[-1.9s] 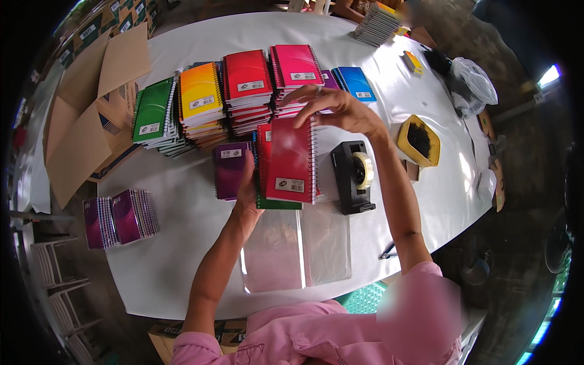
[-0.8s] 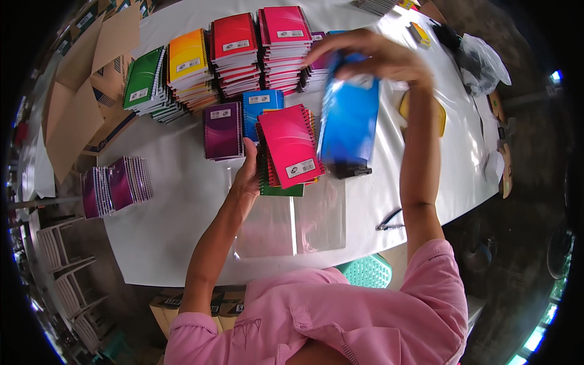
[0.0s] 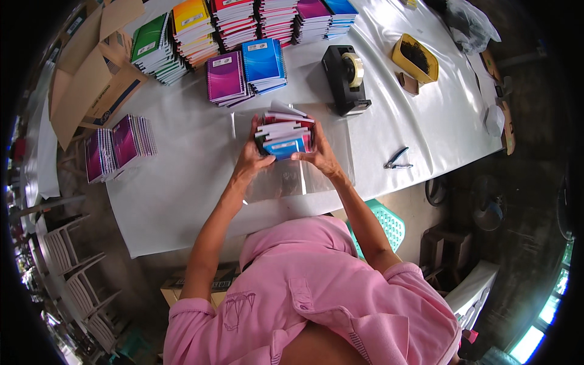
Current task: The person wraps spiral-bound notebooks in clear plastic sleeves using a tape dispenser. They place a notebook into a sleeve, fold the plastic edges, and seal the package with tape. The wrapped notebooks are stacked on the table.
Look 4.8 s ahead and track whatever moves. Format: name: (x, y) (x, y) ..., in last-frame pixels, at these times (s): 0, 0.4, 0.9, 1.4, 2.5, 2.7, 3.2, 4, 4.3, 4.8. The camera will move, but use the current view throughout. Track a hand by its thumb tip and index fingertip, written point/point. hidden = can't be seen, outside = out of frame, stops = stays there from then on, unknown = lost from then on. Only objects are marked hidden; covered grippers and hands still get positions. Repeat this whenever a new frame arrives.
stack of assorted spiral notebooks: (286, 134) (289, 143) (291, 140) (290, 141) (294, 140) (295, 142) stops
blue spiral notebook: (285, 148) (288, 159) (290, 157) (290, 155) (295, 153) (296, 142) stops
left hand: (278, 155)/(258, 111) (280, 161)/(266, 124) (279, 155)/(267, 120) (276, 159)/(268, 128) (280, 153)/(276, 134) (283, 140)/(283, 141) (281, 139)/(283, 143) (285, 151)/(281, 144) stops
right hand: (289, 158)/(301, 118) (291, 165)/(299, 126) (289, 161)/(301, 123) (291, 158)/(303, 123) (296, 157)/(303, 124) (299, 141)/(304, 136) (313, 147)/(322, 147) (352, 112)/(363, 110) (339, 148)/(354, 148) (341, 145)/(346, 147)

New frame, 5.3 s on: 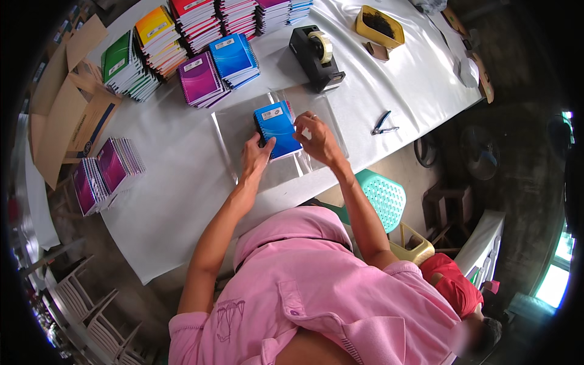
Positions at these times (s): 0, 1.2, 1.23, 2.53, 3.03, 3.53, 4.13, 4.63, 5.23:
clear plastic sleeve: (269, 137) (265, 141) (265, 142) (275, 132) stops
left hand: (273, 140)/(267, 136) (244, 153)/(230, 141) (242, 157)/(229, 145) (273, 131)/(255, 126) (267, 151)/(250, 127) (265, 122)/(278, 116) (270, 126)/(284, 119) (265, 125)/(293, 92) (267, 124)/(292, 88)
right hand: (296, 134)/(298, 130) (304, 142)/(283, 141) (304, 142)/(283, 141) (267, 145)/(275, 141) (273, 145)/(276, 143) (274, 146)/(277, 145) (295, 146)/(280, 143) (298, 176)/(294, 178) (338, 71)/(333, 72)

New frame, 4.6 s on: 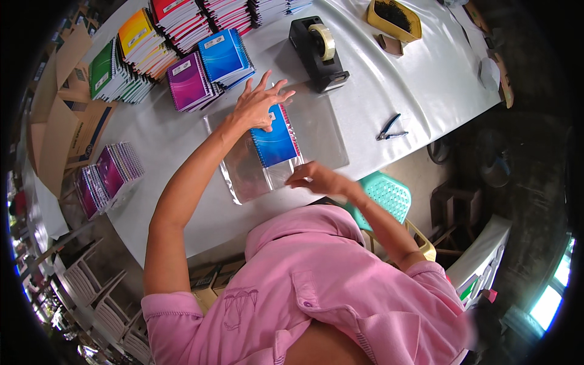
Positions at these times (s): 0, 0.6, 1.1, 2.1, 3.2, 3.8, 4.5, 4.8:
blue spiral notebook: (274, 136) (272, 135) (274, 134) (276, 140) (282, 148) hidden hidden hidden
clear plastic sleeve: (276, 139) (274, 139) (275, 138) (277, 142) (279, 134) (269, 136) (267, 127) (270, 129)
left hand: (262, 127)/(293, 92) (264, 126)/(292, 87) (263, 129)/(290, 83) (268, 128)/(298, 101) (269, 154)/(246, 118) (260, 155)/(256, 137) (260, 135)/(262, 120) (261, 122)/(263, 103)
right hand: (292, 186)/(289, 186) (344, 70)/(340, 69) (303, 119)/(310, 117) (276, 138)/(283, 135) (285, 155)/(297, 110) (284, 157)/(286, 127) (276, 129)/(279, 121) (277, 127)/(276, 116)

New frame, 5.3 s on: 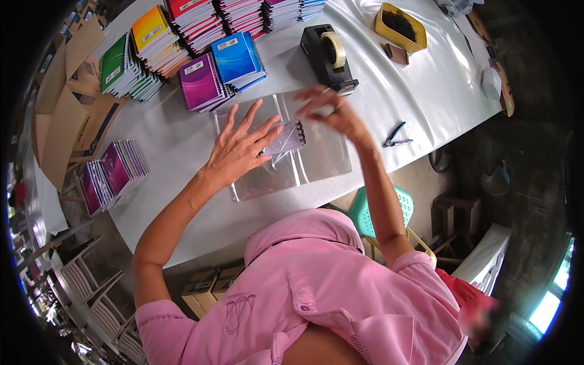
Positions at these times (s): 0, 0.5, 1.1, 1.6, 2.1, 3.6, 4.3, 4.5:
stack of assorted spiral notebooks: (282, 140) (281, 139) (287, 136) (286, 133) (286, 127) (273, 133) stops
clear plastic sleeve: (282, 141) (281, 141) (286, 139) (285, 135) (283, 130) (273, 134) stops
left hand: (265, 158)/(281, 130) (262, 156)/(278, 128) (267, 153)/(283, 126) (280, 147)/(285, 113) (260, 161)/(238, 117) (267, 154)/(261, 138) (264, 157)/(255, 137) (265, 158)/(256, 138)
right hand: (308, 118)/(301, 113) (358, 77)/(350, 76) (283, 148)/(283, 159) (282, 151)/(287, 162) (286, 149)/(301, 112) (283, 160)/(278, 137) (312, 145)/(306, 112) (294, 157)/(284, 129)

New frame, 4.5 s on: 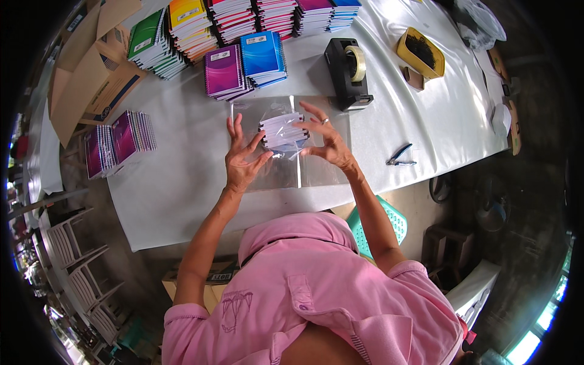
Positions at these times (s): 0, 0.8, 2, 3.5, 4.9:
right hand: (300, 158)/(295, 129) (321, 108)/(309, 102) (292, 150)/(292, 139) (290, 134)/(287, 124) (327, 120)/(324, 132)

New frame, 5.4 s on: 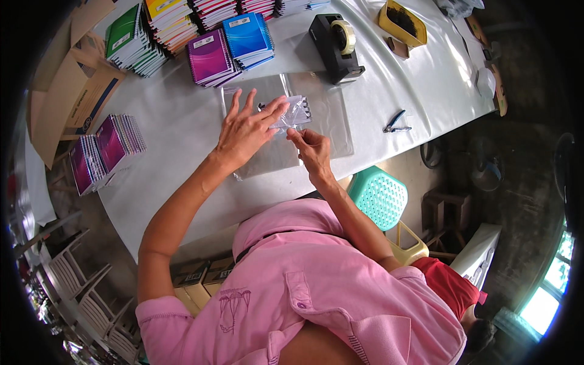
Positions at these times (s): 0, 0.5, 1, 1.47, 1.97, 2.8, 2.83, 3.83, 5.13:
stack of assorted spiral notebooks: (287, 113) (289, 113) (287, 132) (99, 148) (90, 146) stops
clear plastic sleeve: (287, 115) (289, 113) (287, 132) (99, 148) (90, 146) stops
purple spiral notebook: hidden hidden outside outside outside outside outside (192, 8) hidden
pink spiral notebook: hidden hidden hidden outside outside outside outside (209, 20) hidden
red spiral notebook: hidden hidden hidden outside outside outside outside outside (166, 75)
yellow spiral notebook: (161, 2) (161, 2) (161, 2) (161, 2) (161, 2) (161, 2) (161, 2) (161, 2) (150, 32)
left hand: (272, 130)/(286, 103) (285, 129)/(287, 89) (289, 158)/(301, 121) (71, 179)/(67, 185) (75, 163)/(63, 163) outside/(288, 5) outside/(290, 1) (187, 18)/(202, 10) (127, 85)/(151, 67)
right hand: (289, 129)/(289, 142) (288, 131)/(291, 144) (302, 108)/(286, 126) (109, 136)/(125, 123) (215, 83)/(205, 59) outside outside outside (186, 25)/(168, 25)

